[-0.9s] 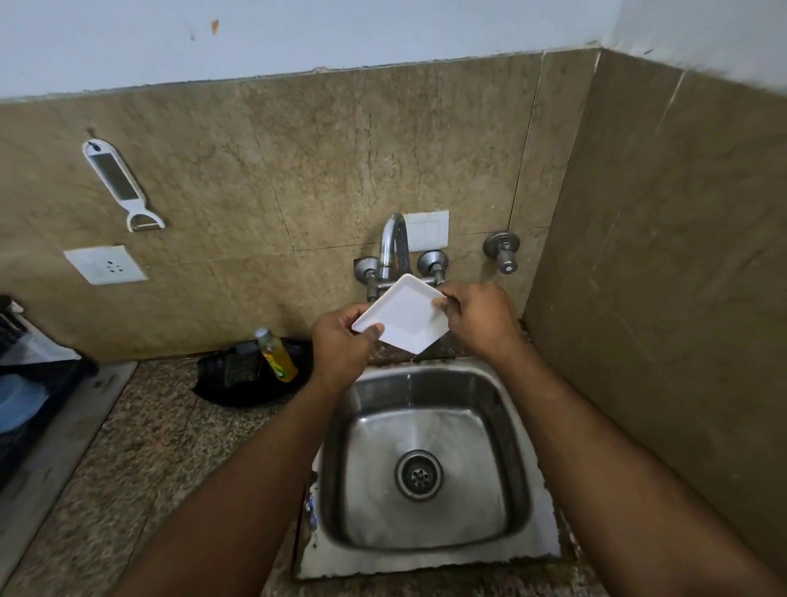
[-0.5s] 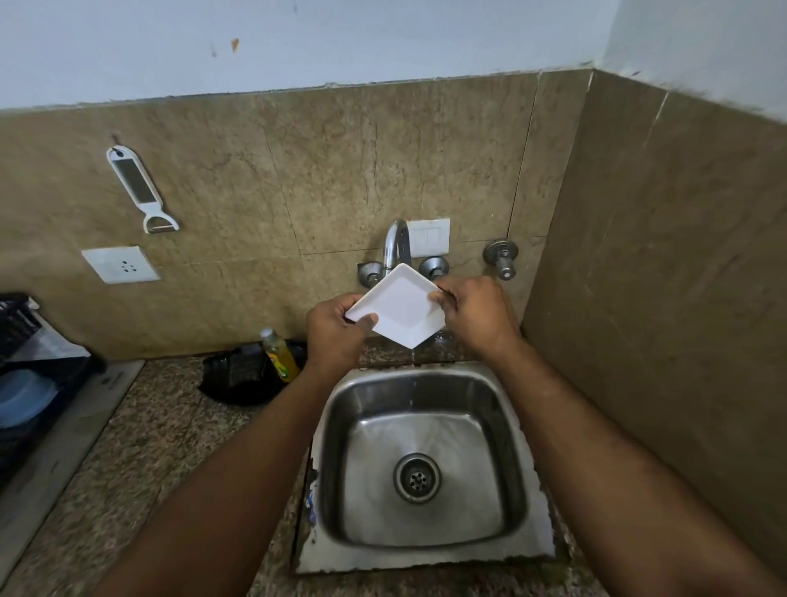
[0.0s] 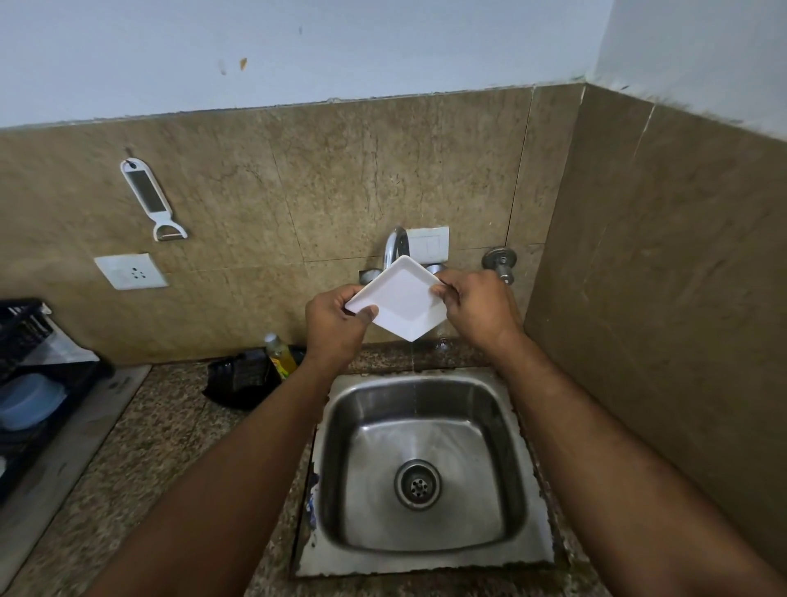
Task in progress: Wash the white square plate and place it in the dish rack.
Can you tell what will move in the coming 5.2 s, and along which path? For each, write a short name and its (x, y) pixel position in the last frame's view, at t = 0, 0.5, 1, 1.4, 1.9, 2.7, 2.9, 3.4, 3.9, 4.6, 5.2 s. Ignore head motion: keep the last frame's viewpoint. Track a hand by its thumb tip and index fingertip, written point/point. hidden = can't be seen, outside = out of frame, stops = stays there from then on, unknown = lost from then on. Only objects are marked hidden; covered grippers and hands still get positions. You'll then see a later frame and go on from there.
white square plate: (403, 298) (402, 305) (372, 381) (265, 365) outside outside outside outside outside outside outside
left hand: (371, 308)/(366, 292) (370, 316)/(365, 299) (346, 399)/(340, 389) (256, 392)/(254, 389) outside outside outside outside outside outside (191, 327)/(178, 260)
right hand: (440, 283)/(438, 279) (439, 291)/(438, 289) (410, 372)/(407, 367) (306, 370)/(310, 373) (65, 377)/(67, 384) outside outside outside outside (21, 359)/(42, 338) (272, 265)/(314, 193)

